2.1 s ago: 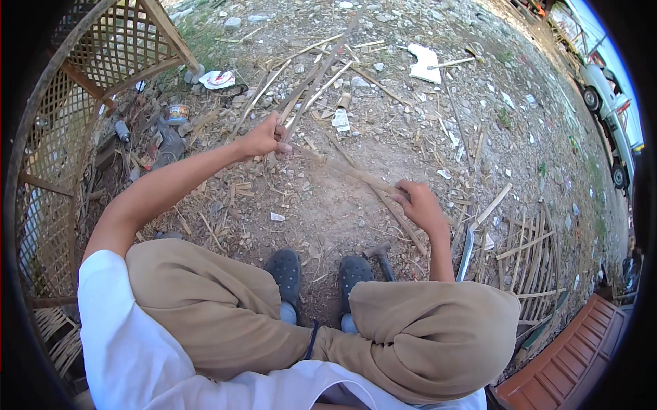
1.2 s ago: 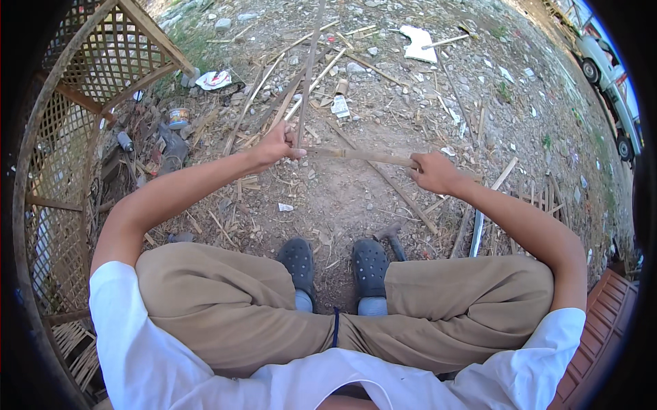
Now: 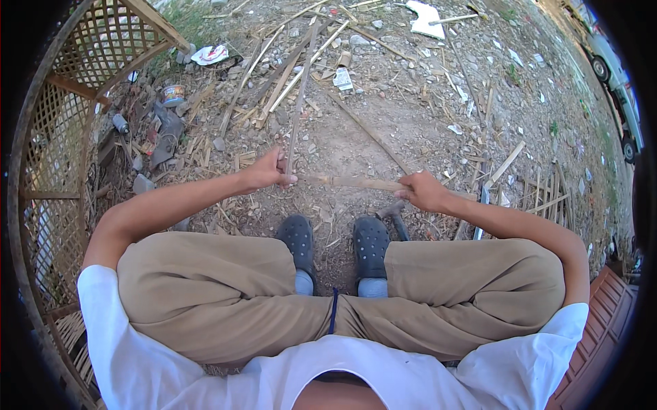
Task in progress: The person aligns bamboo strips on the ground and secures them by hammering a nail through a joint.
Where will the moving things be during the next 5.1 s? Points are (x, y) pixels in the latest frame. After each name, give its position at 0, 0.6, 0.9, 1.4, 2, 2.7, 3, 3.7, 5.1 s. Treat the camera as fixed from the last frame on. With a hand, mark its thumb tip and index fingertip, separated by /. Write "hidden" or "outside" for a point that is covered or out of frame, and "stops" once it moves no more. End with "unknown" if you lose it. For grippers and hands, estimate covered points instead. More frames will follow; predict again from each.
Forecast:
grey-brown bamboo strip: (302, 94) (298, 85) (297, 80) (314, 79) (331, 95) (305, 121) (296, 127) (300, 136) (302, 143)
flat tan bamboo strip: (375, 184) (373, 179) (373, 178) (379, 164) (392, 173) (397, 181) (388, 178) (390, 181) (387, 185)
left hand: (295, 180)/(288, 162) (292, 175)/(287, 156) (292, 171)/(285, 153) (291, 152)/(281, 155) (275, 170)/(268, 181) (276, 222)/(275, 240) (281, 239)/(272, 257) (310, 222)/(295, 237) (298, 218)/(295, 235)
right hand: (394, 195)/(403, 192) (392, 191)/(398, 186) (391, 190)/(397, 183) (403, 181)/(410, 176) (413, 189)/(422, 186) (410, 183)/(413, 178) (403, 178)/(406, 170) (449, 152)/(441, 151) (426, 189)/(429, 181)

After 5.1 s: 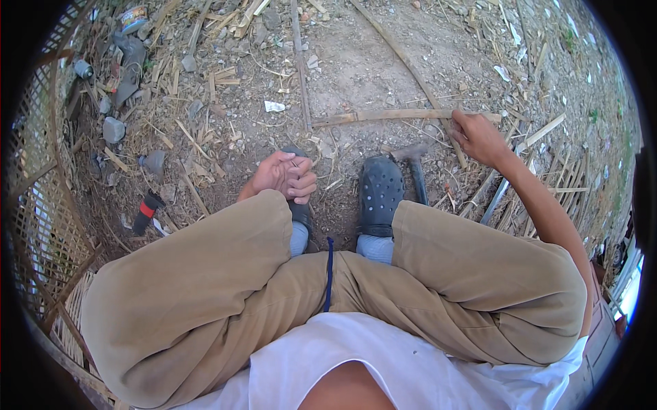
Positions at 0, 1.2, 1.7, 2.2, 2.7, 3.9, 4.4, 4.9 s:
grey-brown bamboo strip: (300, 55) (339, 38) (321, 42) (315, 44) (316, 40) (321, 40) stops
flat tan bamboo strip: (407, 114) (419, 140) (404, 127) (390, 139) (397, 134) (409, 125) stops
long curved bamboo strip: (416, 74) (416, 74) (416, 74) (416, 74) (416, 74) (453, 35) (521, 14) (466, 13)
left hand: (292, 153)/(288, 174) (304, 160)/(297, 173) (303, 159)/(297, 172) unknown
right hand: (454, 133)/(460, 124) (456, 155)/(450, 143) (444, 134)/(435, 126) (426, 148)/(417, 136) (438, 135)/(430, 127) (460, 82)/(469, 73) (531, 50)/(539, 58) (483, 55)/(491, 56)

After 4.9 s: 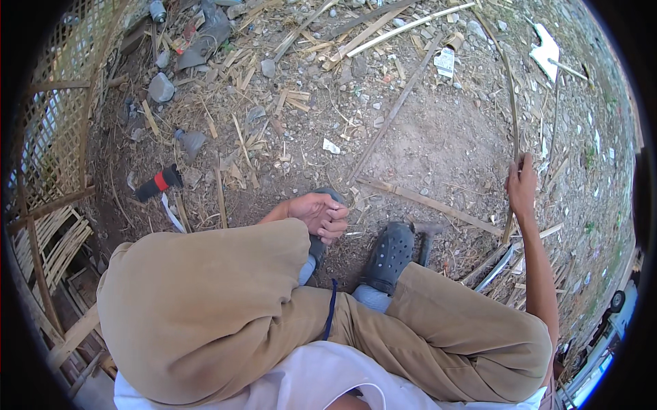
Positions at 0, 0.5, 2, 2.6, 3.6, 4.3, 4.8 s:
long curved bamboo strip: (514, 123) (482, 143) (512, 137) (502, 132) (505, 136) (502, 119) (503, 120)
short bamboo tube offcut: (455, 42) (455, 42) (475, 40) (460, 37) (464, 42) (448, 25) (454, 14)
right hand: (514, 161)/(519, 164) (486, 166)/(488, 166) (510, 160)/(512, 155) (502, 148)/(503, 142) (504, 153)/(506, 146) (504, 138)/(501, 139) (506, 148)/(505, 151)

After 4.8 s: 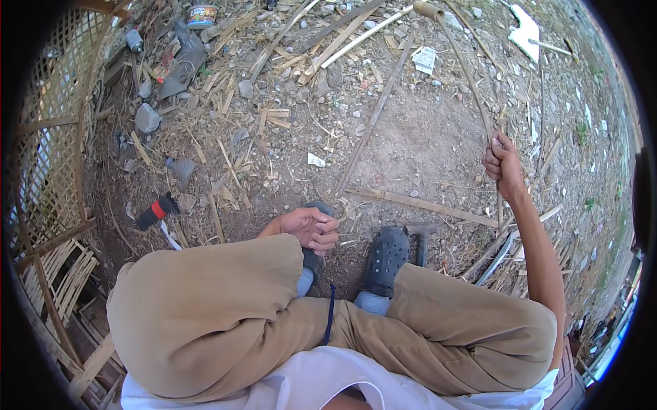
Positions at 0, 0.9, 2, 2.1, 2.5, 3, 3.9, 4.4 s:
grey-brown bamboo strip: (376, 115) (376, 115) (376, 115) (416, 108) (405, 104) (397, 103) (367, 121) (362, 120)
flat tan bamboo strip: (426, 205) (426, 205) (426, 205) (436, 203) (429, 197) (429, 215) (429, 227) (425, 226)
long curved bamboo strip: (485, 115) (474, 141) (479, 161) (489, 161) (468, 169) (456, 186) (521, 189) (461, 142)
white printed wrapper: (424, 59) (424, 60) (479, 64) stops
left hand: (327, 219)/(315, 227) (326, 215)/(315, 222) (327, 216)/(314, 223) (327, 216)/(315, 224) (363, 171)/(350, 167) (376, 151)/(369, 138) (358, 180)/(346, 178) (354, 180)/(343, 176)
right hand: (493, 140)/(493, 143) (482, 159)/(484, 165) (486, 185)/(487, 186) (494, 190)/(495, 193) (476, 198)/(476, 201) (466, 212)/(469, 211) (517, 199)/(519, 195) (464, 156)/(465, 151)

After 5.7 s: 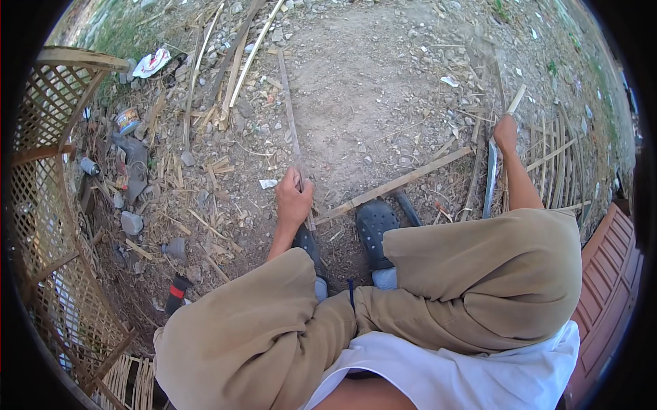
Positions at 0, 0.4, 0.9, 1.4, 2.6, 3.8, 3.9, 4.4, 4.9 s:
grey-brown bamboo strip: (293, 129) (290, 129) (292, 128) (288, 127) (289, 132) (294, 98) (292, 98) (297, 141) (297, 141)
long curved bamboo strip: (503, 108) (430, 91) (490, 105) (479, 113) (475, 106) (322, 93) (319, 95) (322, 130) (322, 130)
left hand: (307, 180)/(296, 184) (303, 181)/(293, 184) (305, 180)/(296, 183) (300, 180)/(290, 184) (303, 179)/(293, 183) (306, 140)/(293, 139) (305, 139)/(292, 140) (316, 228)/(320, 242) (324, 209)/(343, 214)
right hand: (498, 118)/(500, 119) (439, 103)/(440, 99) (484, 111)/(486, 108) (475, 123)/(477, 119) (479, 121)/(480, 121) (326, 114)/(333, 104) (330, 113)/(337, 102) (329, 233)/(323, 221) (330, 222)/(330, 213)

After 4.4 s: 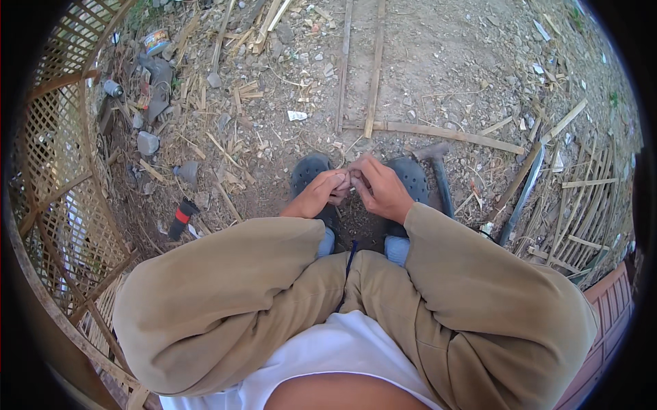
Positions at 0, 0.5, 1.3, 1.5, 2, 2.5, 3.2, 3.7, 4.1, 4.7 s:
grey-brown bamboo strip: (345, 56) (345, 56) (345, 56) (345, 56) (347, 61) (347, 68) stops
flat tan bamboo strip: (439, 132) (439, 132) (439, 132) (439, 132) (428, 133) (418, 130) stops
long curved bamboo strip: (378, 59) (378, 59) (378, 59) (378, 59) (378, 59) (375, 69) (376, 73) (377, 73) (379, 73) (381, 68)
left hand: (344, 174)/(344, 190) (357, 156)/(377, 167) (367, 158)/(382, 144) (357, 151)/(362, 144) (348, 135)/(337, 117) (348, 132)/(338, 118) (347, 133)/(338, 119) (346, 133)/(338, 119) (346, 136)/(349, 110) (350, 147)/(357, 118)
right hand: (356, 183)/(353, 169) (361, 172)/(363, 162) (376, 161)/(377, 159) (377, 158)/(380, 155) (398, 132)/(394, 126) (384, 147)/(375, 139) (385, 147)/(377, 137) (385, 146)/(378, 136) (386, 147)/(379, 137) (389, 152)/(381, 140)

